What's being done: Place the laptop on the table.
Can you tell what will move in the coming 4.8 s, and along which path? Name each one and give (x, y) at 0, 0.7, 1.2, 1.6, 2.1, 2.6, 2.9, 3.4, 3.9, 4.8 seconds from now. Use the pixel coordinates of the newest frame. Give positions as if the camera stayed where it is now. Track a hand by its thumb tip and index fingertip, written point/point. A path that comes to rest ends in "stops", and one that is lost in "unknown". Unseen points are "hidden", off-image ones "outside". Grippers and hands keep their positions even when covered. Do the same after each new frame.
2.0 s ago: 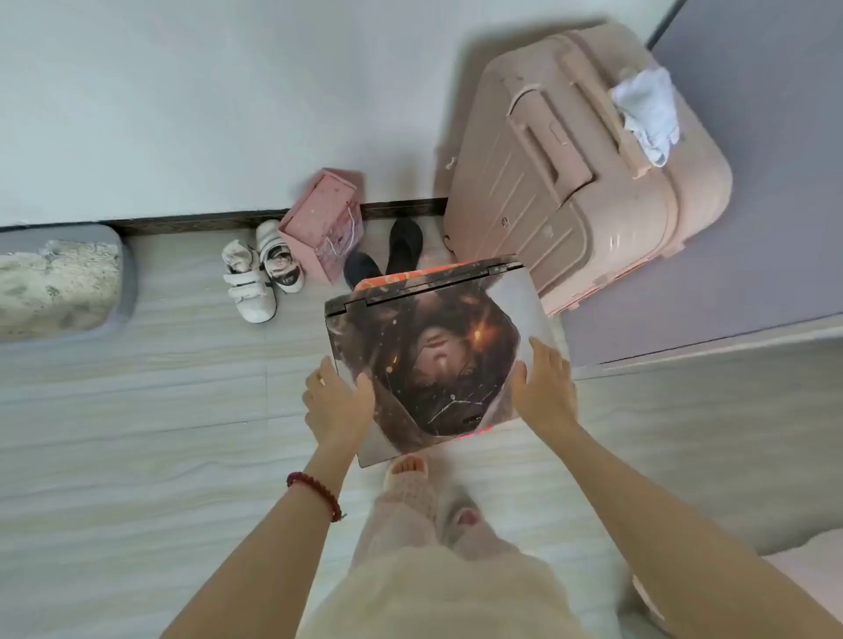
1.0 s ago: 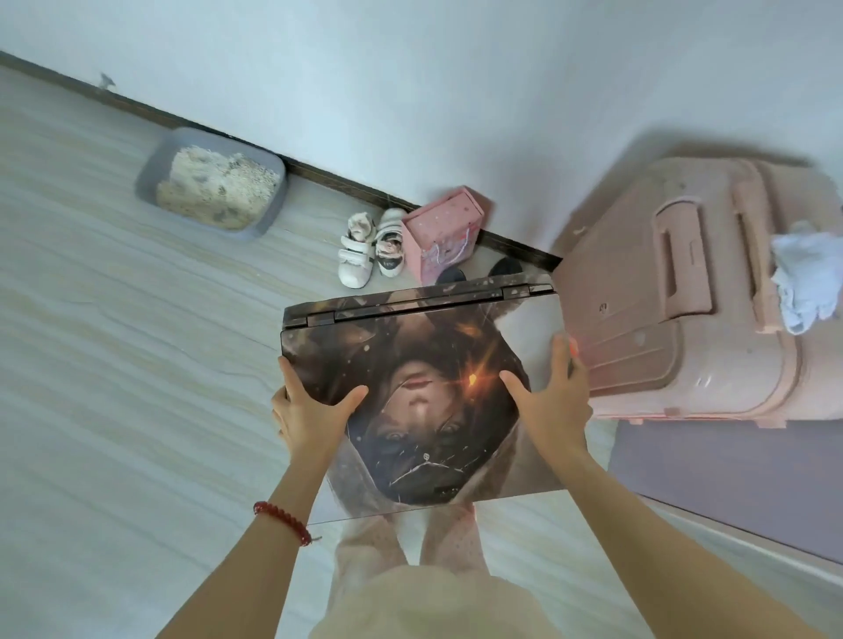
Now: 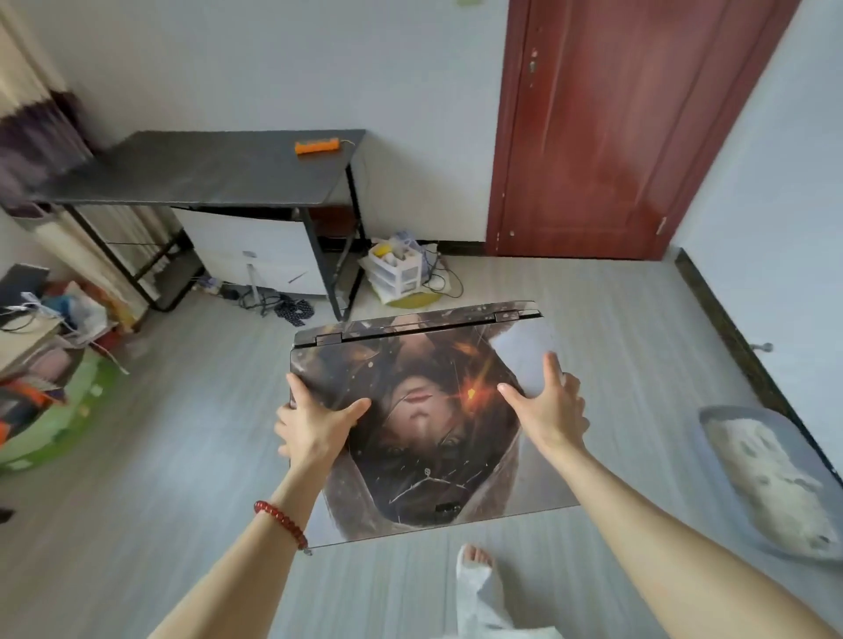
laptop with printed portrait lid: (425, 419) (250, 266) (203, 208) (207, 194) (230, 205) (239, 207) (241, 208) (244, 206) (245, 203) hidden
left hand: (368, 396)/(290, 372) (174, 215)/(112, 208) (132, 155)/(86, 148) (144, 140)/(114, 140) (176, 151)/(160, 149) (191, 155)/(177, 151) (194, 156)/(179, 152) (194, 155)/(179, 151) (192, 154)/(178, 149) outside
right hand: (501, 381)/(548, 351) (267, 195)/(295, 178) (204, 143)/(228, 134) (204, 133)/(224, 126) (217, 149)/(235, 146) (230, 153)/(246, 150) (235, 153)/(250, 151) (235, 155)/(250, 150) (234, 154)/(250, 149) (28, 209)/(29, 216)

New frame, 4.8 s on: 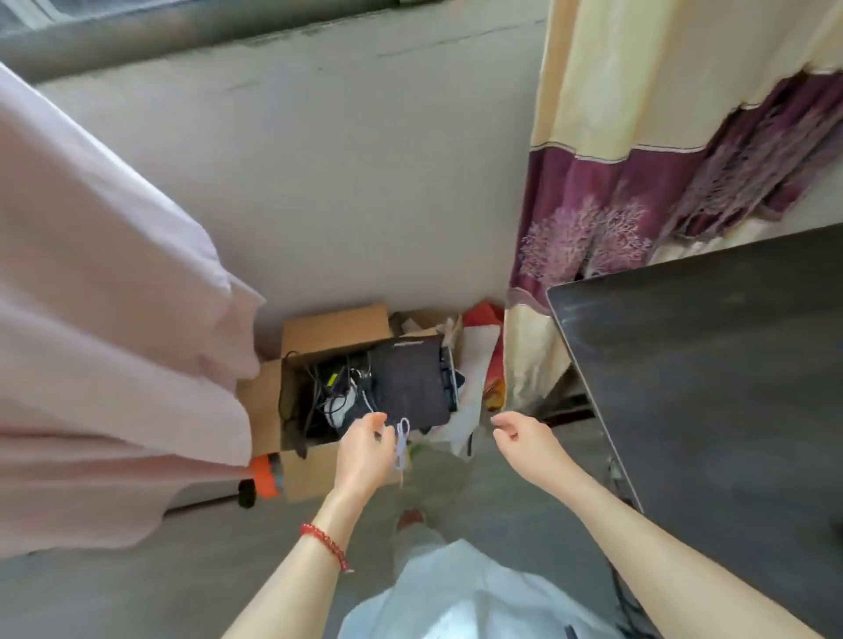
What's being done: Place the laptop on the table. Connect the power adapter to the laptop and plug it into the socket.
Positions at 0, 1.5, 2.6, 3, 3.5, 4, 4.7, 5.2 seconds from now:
black power adapter with cables: (337, 390) (437, 297) outside outside outside outside outside outside
left hand: (388, 425)/(383, 413) (407, 275)/(412, 236) unknown
right hand: (496, 429)/(488, 418) (418, 310)/(436, 222) unknown

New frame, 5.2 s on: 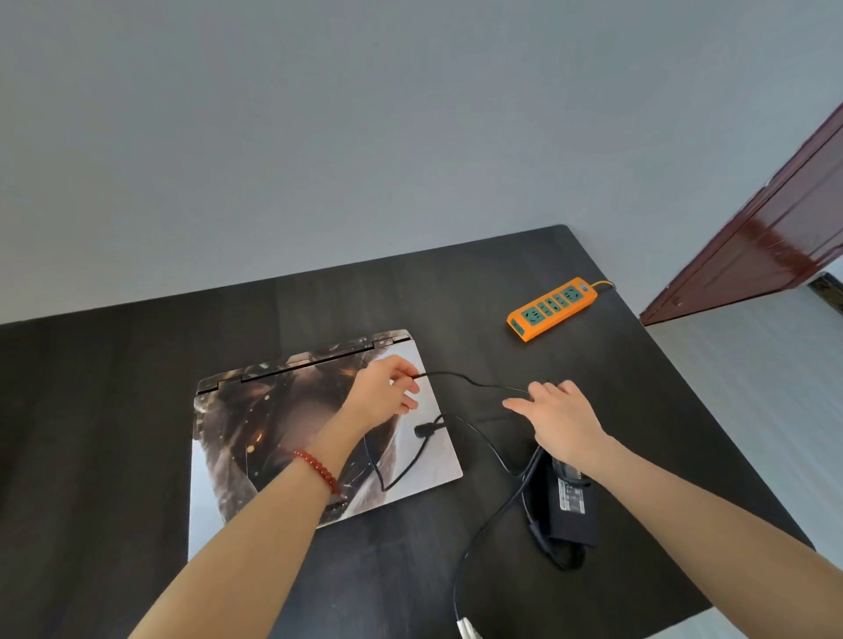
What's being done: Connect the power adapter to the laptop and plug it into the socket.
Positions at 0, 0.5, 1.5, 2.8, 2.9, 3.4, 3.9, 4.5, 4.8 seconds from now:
black power adapter with cables: (569, 493) (566, 499) (563, 441) (489, 360) (488, 361) (491, 361) (489, 361) (570, 477) (570, 477)
left hand: (401, 381)/(415, 378) (385, 377)/(388, 376) (387, 318)/(393, 319) (325, 345)/(329, 353) (325, 345)/(329, 352) (332, 345)/(332, 340) (331, 344)/(334, 347) (368, 444)/(361, 419) (418, 524)/(421, 493)
right hand: (536, 412)/(499, 389) (466, 452)/(447, 411) (407, 249)/(400, 254) (351, 328)/(342, 329) (351, 330)/(341, 329) (364, 342)/(350, 336) (356, 340)/(350, 341) (420, 410)/(402, 400) (452, 605)/(478, 593)

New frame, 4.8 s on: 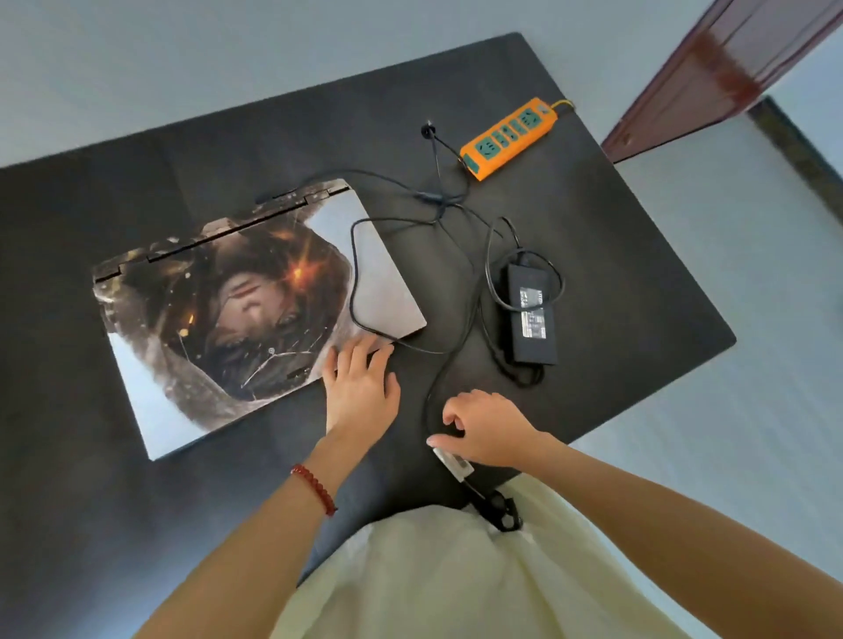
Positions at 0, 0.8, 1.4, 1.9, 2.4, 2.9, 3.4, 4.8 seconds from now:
black power adapter with cables: (529, 314) (532, 313) (521, 302) (487, 269) (488, 276) (502, 283) (515, 289) (520, 277)
left hand: (386, 375)/(386, 347) (481, 251)/(486, 252) (496, 40)/(505, 33) (477, 59)/(485, 57) (466, 73)/(467, 71) (461, 78)/(460, 70) (461, 77)/(464, 69) (434, 103)/(435, 90)
right hand: (430, 434)/(452, 421) (565, 288)/(568, 302) (588, 68)/(575, 89) (551, 79)/(545, 90) (542, 71)/(542, 75) (542, 67)/(542, 71) (542, 73)/(534, 74) (521, 98)/(517, 95)

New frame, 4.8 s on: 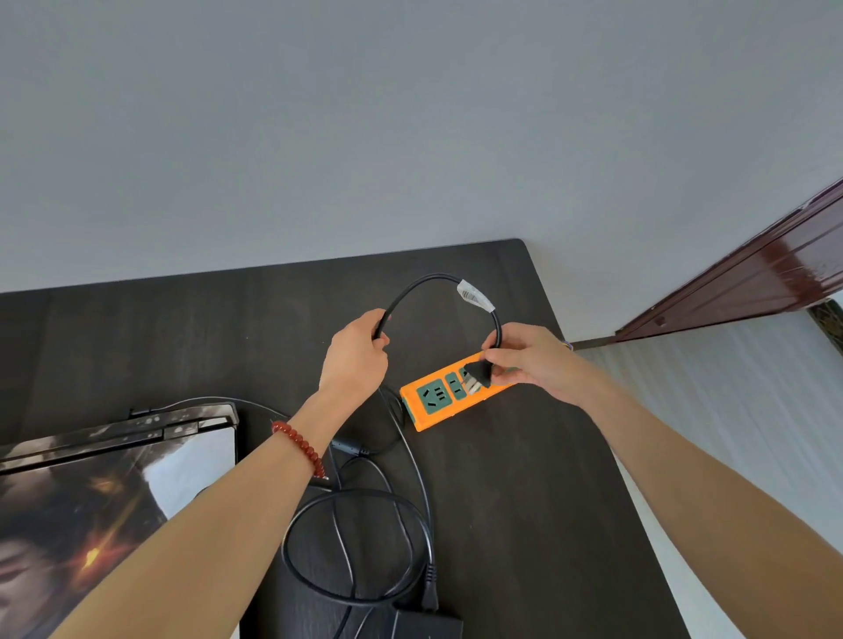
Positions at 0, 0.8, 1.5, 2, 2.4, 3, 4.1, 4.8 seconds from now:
black power adapter with cables: (427, 626) outside outside outside outside outside (243, 311) (231, 322)
left hand: (377, 335)/(386, 315) (334, 355)/(344, 345) (328, 365)/(335, 360) (320, 531)/(290, 470) outside/(318, 566) outside (219, 293)/(200, 248) (204, 423)/(215, 386)
right hand: (487, 357)/(482, 352) (439, 369)/(439, 365) (428, 391)/(429, 376) (435, 400)/(435, 370) outside outside/(372, 627) (255, 290)/(255, 264) (321, 439)/(293, 387)

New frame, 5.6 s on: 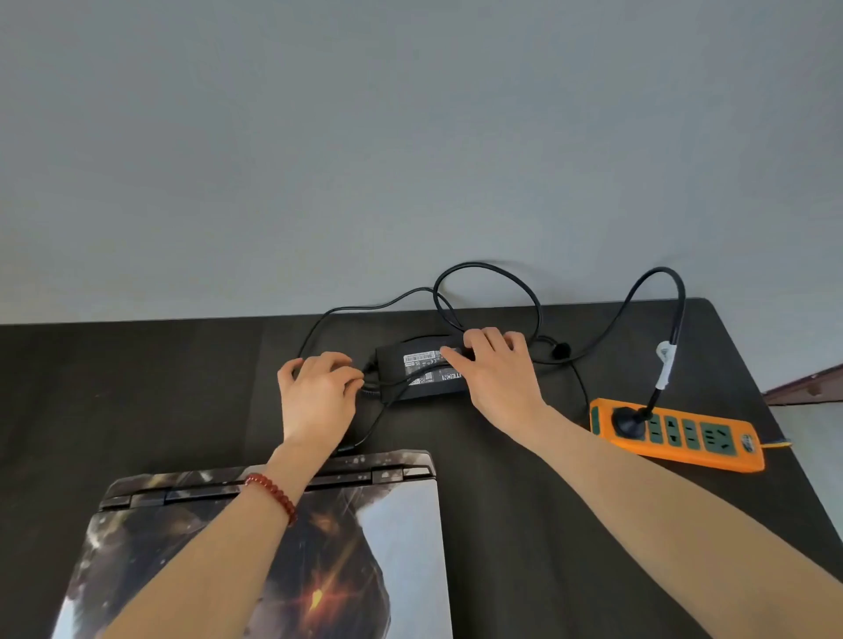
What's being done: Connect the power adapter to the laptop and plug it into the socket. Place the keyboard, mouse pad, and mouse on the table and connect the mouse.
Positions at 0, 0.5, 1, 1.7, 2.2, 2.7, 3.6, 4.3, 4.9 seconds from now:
left hand: (352, 383)/(357, 378) (409, 395)/(408, 341) (376, 441)/(367, 404) outside unknown
right hand: (485, 391)/(457, 356) (471, 395)/(448, 354) (472, 427)/(458, 382) outside unknown

